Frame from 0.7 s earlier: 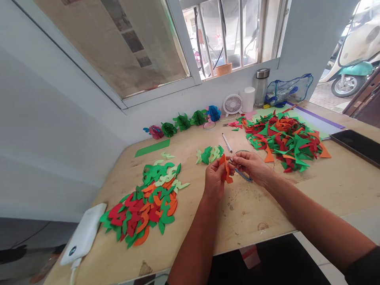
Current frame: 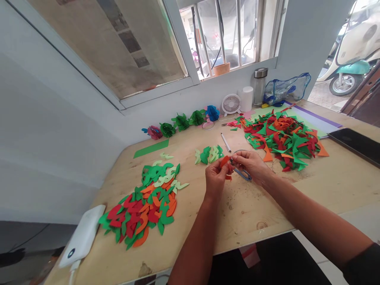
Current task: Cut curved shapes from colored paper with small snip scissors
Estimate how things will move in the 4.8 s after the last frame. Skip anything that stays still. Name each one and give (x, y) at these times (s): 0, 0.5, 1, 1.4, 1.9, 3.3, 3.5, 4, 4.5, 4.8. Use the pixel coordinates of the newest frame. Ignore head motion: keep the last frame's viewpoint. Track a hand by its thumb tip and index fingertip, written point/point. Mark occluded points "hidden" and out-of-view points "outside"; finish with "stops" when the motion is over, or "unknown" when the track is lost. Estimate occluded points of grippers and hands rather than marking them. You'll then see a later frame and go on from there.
orange paper cutout: (226, 164) (234, 166) (234, 166) (233, 167) (229, 167) (223, 169) (223, 169) (227, 167) stops

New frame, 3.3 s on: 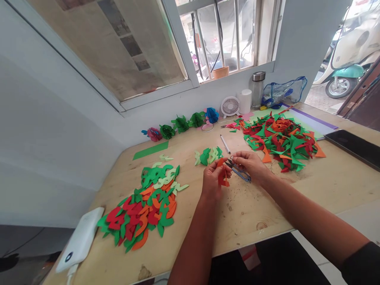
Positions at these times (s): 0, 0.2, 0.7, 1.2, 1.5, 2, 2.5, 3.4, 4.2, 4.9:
left hand: (226, 166)/(227, 159) (226, 166)/(227, 160) (229, 168)/(233, 161) (229, 169)/(232, 159) (229, 168)/(232, 158) (228, 167)/(231, 158) (228, 167)/(231, 159) (226, 162)/(227, 164) (230, 162)/(229, 162) (227, 163)/(228, 169)

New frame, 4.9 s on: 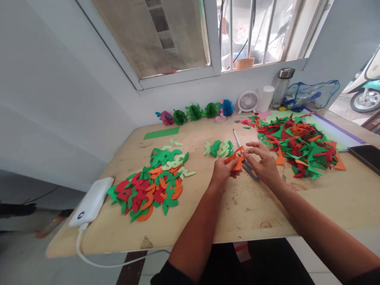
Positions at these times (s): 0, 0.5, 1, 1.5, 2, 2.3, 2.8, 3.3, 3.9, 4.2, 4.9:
orange paper cutout: (237, 160) (236, 156) (235, 158) (234, 155) (237, 154) (240, 153) (243, 155) (241, 156) (245, 157) (243, 156) (243, 159)
left hand: (240, 158)/(240, 164) (240, 156)/(239, 164) (239, 155)/(239, 164) (237, 153)/(238, 161) (236, 151)/(236, 159) (240, 153)/(238, 160) (236, 153)/(243, 154) (241, 156)/(237, 160) (242, 158)/(238, 158) (241, 157)/(237, 160) (246, 159)/(242, 166)
right hand: (245, 155)/(243, 156) (242, 158)/(240, 159) (240, 160)/(237, 161) (241, 161)/(234, 159) (243, 156)/(240, 162) (240, 157)/(239, 162) (244, 157)/(246, 161) (241, 158)/(239, 165) (241, 159)/(239, 167) (241, 160)/(240, 163) (246, 152)/(245, 158)

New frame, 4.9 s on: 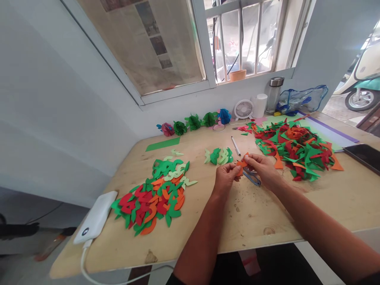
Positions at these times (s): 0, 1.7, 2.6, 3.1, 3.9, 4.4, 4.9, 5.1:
orange paper cutout: (242, 165) (221, 156) stops
light green paper cutout: hidden hidden (156, 163) (227, 167) (232, 157) (234, 162) (233, 164) (239, 164)
left hand: (243, 165)/(241, 171) (175, 172)/(177, 174) (160, 159)/(162, 159) (221, 163)/(218, 164) (231, 160)/(229, 158) (235, 154)/(233, 159) (233, 158)/(231, 163) (242, 162)/(238, 167)
right hand: (244, 158)/(243, 164) (250, 155)/(247, 156) (247, 158)/(244, 158) (233, 178)/(227, 166) (239, 162)/(237, 172) (235, 166)/(235, 180) (238, 162)/(239, 175) (241, 158)/(244, 166)

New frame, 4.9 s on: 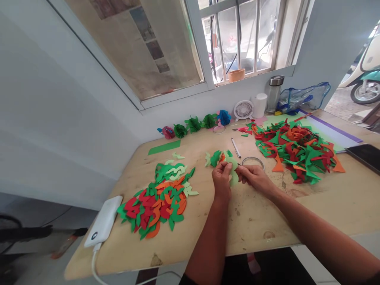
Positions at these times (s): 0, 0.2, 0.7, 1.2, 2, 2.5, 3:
light green paper cutout: (233, 169) (238, 169) (243, 167) (245, 166) (244, 167) (236, 165) (235, 164)
light green paper cutout: hidden hidden (239, 180) (239, 179) (237, 196) stops
left hand: (232, 163)/(231, 167) (242, 167)/(238, 171) (242, 169)/(240, 171) (244, 171)/(242, 167) (239, 168)/(238, 169) (233, 165)/(230, 168) (237, 164)/(234, 161)
right hand: (237, 167)/(239, 180) (241, 163)/(244, 170) (244, 161)/(246, 168) (248, 158)/(249, 166) (249, 157)/(250, 165) (241, 167)/(246, 173) (243, 167)/(245, 173)

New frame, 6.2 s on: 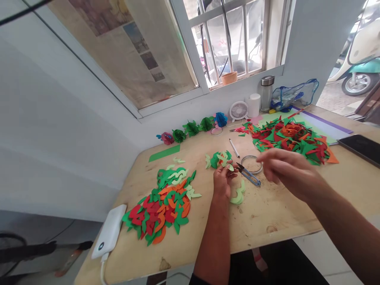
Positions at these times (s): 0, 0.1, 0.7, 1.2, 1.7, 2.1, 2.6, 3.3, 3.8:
blue snip scissors: (249, 176) (249, 176) (249, 175) (251, 167) (248, 162) (256, 153) (269, 153) (273, 149) (265, 147)
thin tape roll: (252, 165) (252, 165) (252, 165) (252, 165) (252, 165) (252, 165) (253, 159) (246, 157) (246, 151)
light green paper cutout: (229, 167) (230, 168) (230, 172) (232, 172) (234, 173) (233, 173) (241, 169) (250, 170) (231, 162)
left hand: (230, 165)/(231, 163) (230, 165)/(231, 162) (233, 165)/(233, 162) (235, 166)/(234, 164) (237, 166)/(236, 165) (237, 166)/(234, 166) (249, 167)/(249, 167) (249, 171)/(251, 169) (245, 159)/(242, 162)
right hand: (266, 163)/(257, 161) (253, 160)/(252, 163) (244, 168)/(246, 170) (247, 162)/(251, 165) (247, 161)/(249, 164) (253, 146)/(254, 150) (262, 142)/(259, 143) (264, 141)/(262, 142) (253, 145)/(253, 148)

